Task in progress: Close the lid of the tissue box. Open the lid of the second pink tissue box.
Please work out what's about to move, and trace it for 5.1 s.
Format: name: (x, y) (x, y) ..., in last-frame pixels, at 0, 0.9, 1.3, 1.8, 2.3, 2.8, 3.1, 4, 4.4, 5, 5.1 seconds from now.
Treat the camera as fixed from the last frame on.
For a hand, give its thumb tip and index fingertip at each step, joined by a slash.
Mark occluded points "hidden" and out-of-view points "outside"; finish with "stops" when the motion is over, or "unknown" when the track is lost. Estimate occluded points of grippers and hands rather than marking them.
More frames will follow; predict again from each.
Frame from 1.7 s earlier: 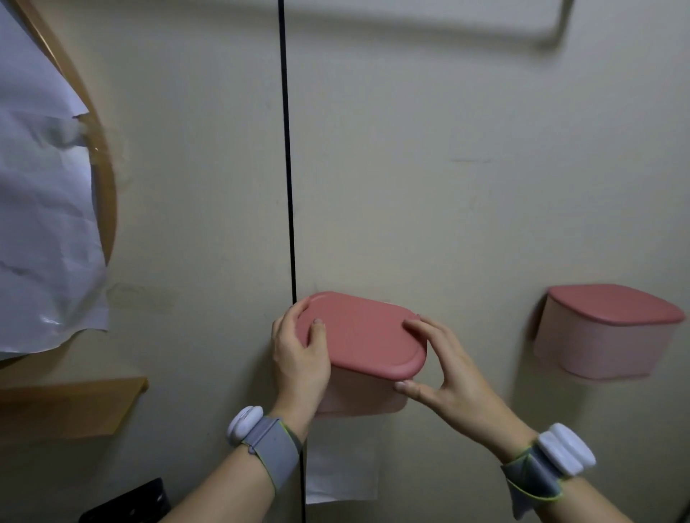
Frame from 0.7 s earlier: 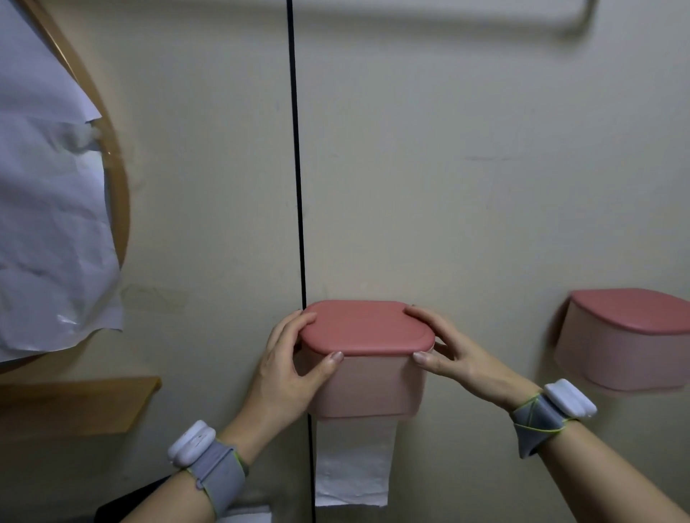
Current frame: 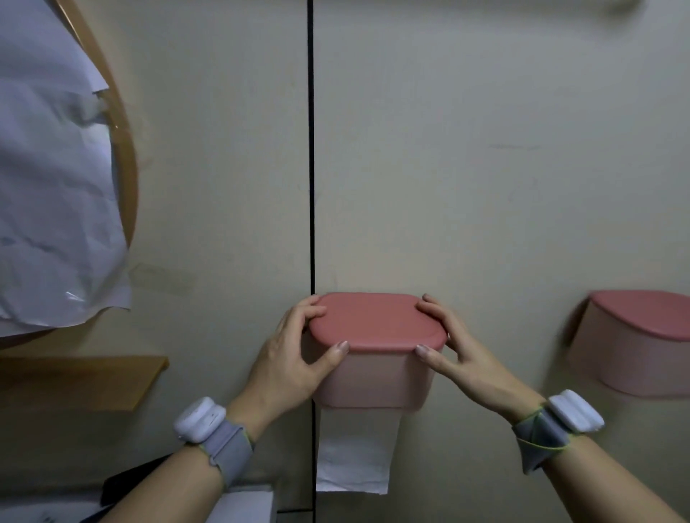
dark pink oval lid: (650, 313) (650, 313) (650, 313) (672, 312) (675, 314) outside (636, 256) (174, 475) outside outside outside
left hand: (345, 346)/(325, 311) (339, 333)/(330, 302) (437, 305)/(414, 273) (689, 342)/(633, 305) (685, 339)/(633, 302) outside/(649, 282) (638, 281)/(595, 239) (128, 431)/(148, 386) (194, 516)/(196, 499) outside outside
right hand: (416, 349)/(414, 305) (419, 330)/(423, 304) (487, 310)/(476, 284) outside outside outside outside (214, 418)/(221, 395) (266, 518)/(275, 492) outside/(255, 505) outside/(245, 508)

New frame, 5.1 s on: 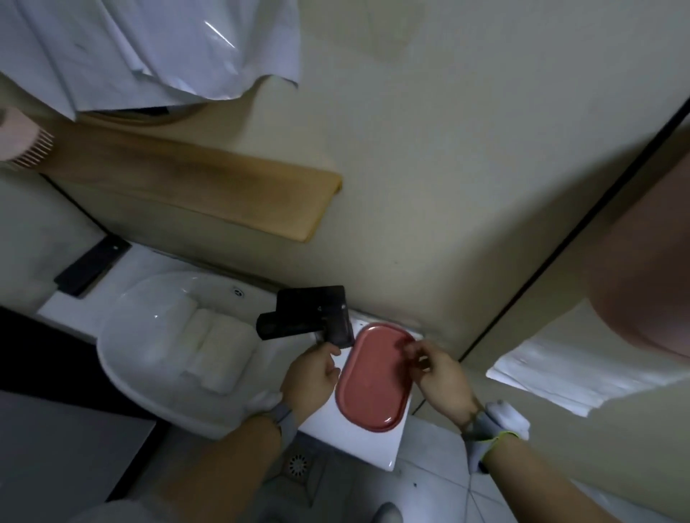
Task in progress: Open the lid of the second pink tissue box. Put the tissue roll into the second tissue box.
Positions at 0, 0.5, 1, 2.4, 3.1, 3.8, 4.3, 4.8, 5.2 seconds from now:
white tissue roll with loose end: (178, 329) (178, 329) (179, 321) outside hidden hidden hidden hidden hidden
left hand: (337, 367)/(338, 353) (181, 357)/(188, 346) (173, 334)/(165, 326) outside unknown
right hand: (412, 372)/(403, 355) (243, 366)/(239, 347) (216, 382)/(217, 359) outside unknown

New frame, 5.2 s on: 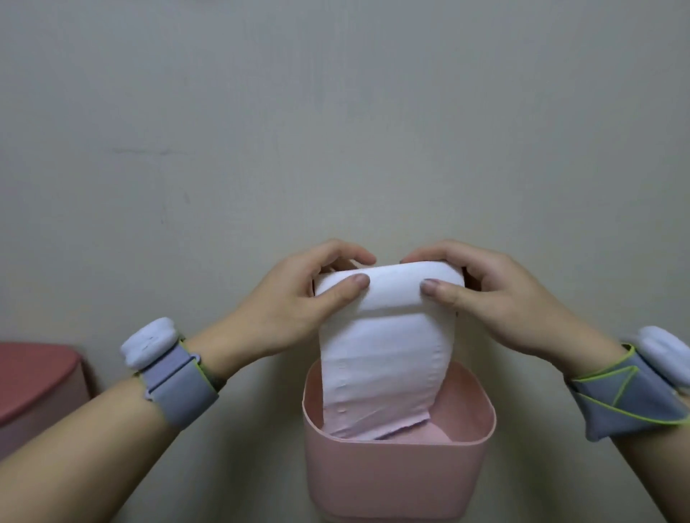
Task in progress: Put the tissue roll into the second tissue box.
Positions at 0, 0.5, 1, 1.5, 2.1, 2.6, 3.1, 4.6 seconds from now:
white tissue roll with loose end: (390, 285) (401, 260) (407, 239) (404, 254) (413, 287) (417, 290) (419, 297) (415, 301)
left hand: (370, 278)/(375, 260) (377, 268)/(383, 244) (381, 248)/(385, 228) (376, 250)/(372, 233) (375, 270)/(382, 262) (370, 269)/(383, 263) (373, 275)/(388, 271) (382, 283)/(387, 276)
right hand: (424, 283)/(405, 270) (433, 259)/(424, 256) (434, 247)/(426, 238) (429, 297)/(411, 299) (365, 446)/(342, 456) (379, 464)/(341, 456) (383, 457)/(352, 455) (423, 439)/(407, 455)

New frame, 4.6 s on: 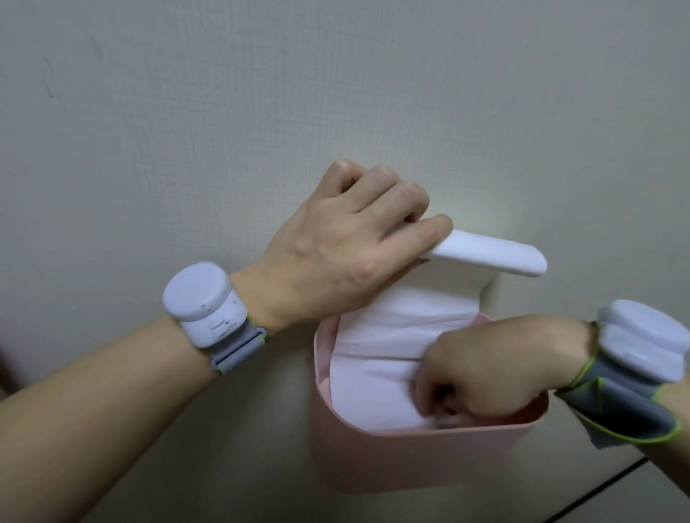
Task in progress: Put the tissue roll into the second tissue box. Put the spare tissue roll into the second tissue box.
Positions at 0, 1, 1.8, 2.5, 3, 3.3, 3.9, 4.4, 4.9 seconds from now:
white tissue roll with loose end: (464, 247) (460, 281) (412, 345) (390, 405) (402, 408) (402, 408) hidden hidden hidden
left hand: (419, 221)/(424, 211) (423, 289)/(423, 257) (394, 324)/(400, 319) (329, 332)/(320, 352) (333, 316)/(345, 319) (310, 352)/(323, 326) unknown
right hand: (444, 403)/(420, 415) (476, 312)/(448, 291) (425, 367)/(429, 342) (406, 421)/(406, 400) (409, 374)/(387, 355) (399, 351)/(376, 333) outside outside outside

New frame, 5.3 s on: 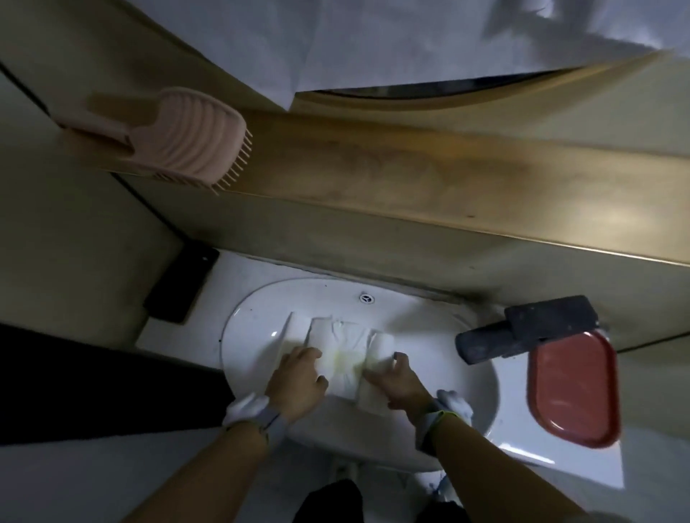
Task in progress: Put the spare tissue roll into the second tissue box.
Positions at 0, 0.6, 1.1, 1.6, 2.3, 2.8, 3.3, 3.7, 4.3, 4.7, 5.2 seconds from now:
wide wrapped white tissue roll: (376, 371) (394, 384) (407, 391) (615, 515) hidden hidden hidden hidden hidden hidden hidden
wrapped white tissue roll with frayed end: (318, 345) (322, 348) (325, 352) (535, 469) outside hidden hidden hidden hidden hidden hidden
left hand: (322, 374)/(320, 351) (335, 356)/(316, 329) (337, 356)/(317, 327) (558, 493)/(550, 456) unknown
right hand: (360, 367)/(387, 358) (397, 387)/(394, 376) (403, 388)/(410, 379) (619, 519)/(614, 492) unknown

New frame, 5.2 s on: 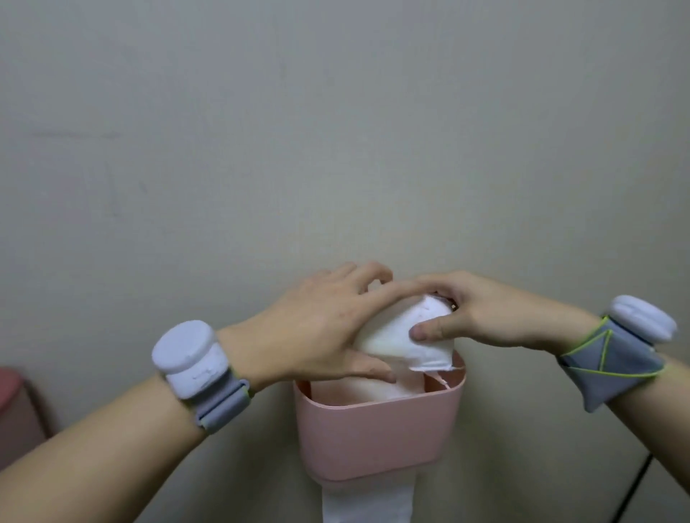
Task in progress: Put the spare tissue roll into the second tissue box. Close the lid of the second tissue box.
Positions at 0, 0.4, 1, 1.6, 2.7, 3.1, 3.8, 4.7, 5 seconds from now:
dark pink oval lid: hidden hidden hidden hidden outside outside outside (331, 490) (372, 368)
wrapped white tissue roll with frayed end: (399, 333) (385, 375) (378, 395) hidden hidden hidden hidden hidden hidden
left hand: (399, 369)/(422, 284) (369, 396)/(377, 357) (366, 400)/(363, 390) (80, 472)/(113, 433) outside outside outside (178, 505)/(169, 467) (248, 389)/(247, 348)
right hand: (409, 331)/(389, 304) (403, 394)/(378, 364) (395, 397)/(391, 387) (153, 445)/(138, 425) outside outside outside outside (453, 396)/(450, 376)

